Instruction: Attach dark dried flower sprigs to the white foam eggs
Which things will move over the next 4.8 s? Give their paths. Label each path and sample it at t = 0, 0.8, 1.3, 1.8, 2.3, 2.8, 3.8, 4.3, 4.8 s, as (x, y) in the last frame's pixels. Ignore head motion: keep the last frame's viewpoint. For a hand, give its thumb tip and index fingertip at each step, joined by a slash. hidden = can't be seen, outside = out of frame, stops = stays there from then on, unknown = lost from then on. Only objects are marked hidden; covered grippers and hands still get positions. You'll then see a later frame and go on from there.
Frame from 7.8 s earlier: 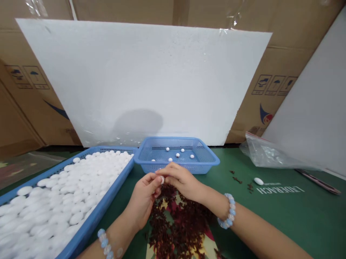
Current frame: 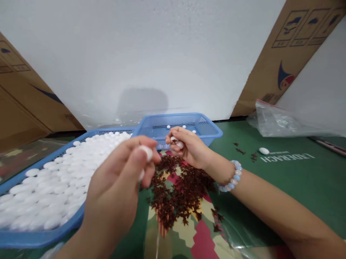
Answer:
white foam eggs on a dark sprig: (176, 142) (179, 123) (168, 122) (166, 121) (168, 130) (169, 129) (171, 138) (162, 121) (155, 120)
left hand: (132, 133)/(145, 142) (179, 129)/(180, 122) (172, 123)/(171, 112) (172, 124)/(169, 111) (177, 137)/(164, 124) (178, 130)/(166, 121) (174, 153)/(173, 132) (165, 120)/(161, 113) (156, 118)/(153, 112)
right hand: (170, 132)/(172, 135) (179, 114)/(182, 115) (170, 110)/(172, 112) (168, 107)/(171, 110) (175, 114)/(180, 118) (186, 106)/(189, 108) (195, 106)/(196, 104) (181, 126)/(176, 135) (166, 140)/(156, 140)

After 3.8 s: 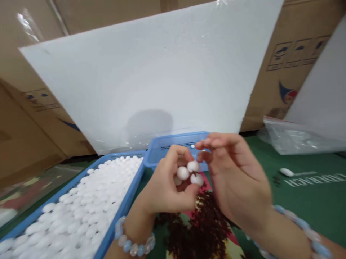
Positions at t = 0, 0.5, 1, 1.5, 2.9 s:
white foam eggs on a dark sprig: (191, 173) (183, 159) (176, 156) (174, 160) (202, 163)
left hand: (195, 188)/(193, 167) (188, 161)/(181, 150) (178, 157)/(172, 148) (183, 164)/(171, 151) (205, 169)/(209, 164)
right hand: (214, 146)/(216, 146) (203, 164)/(200, 176) (186, 174)/(178, 177) (184, 177)/(181, 171) (200, 138)/(196, 150)

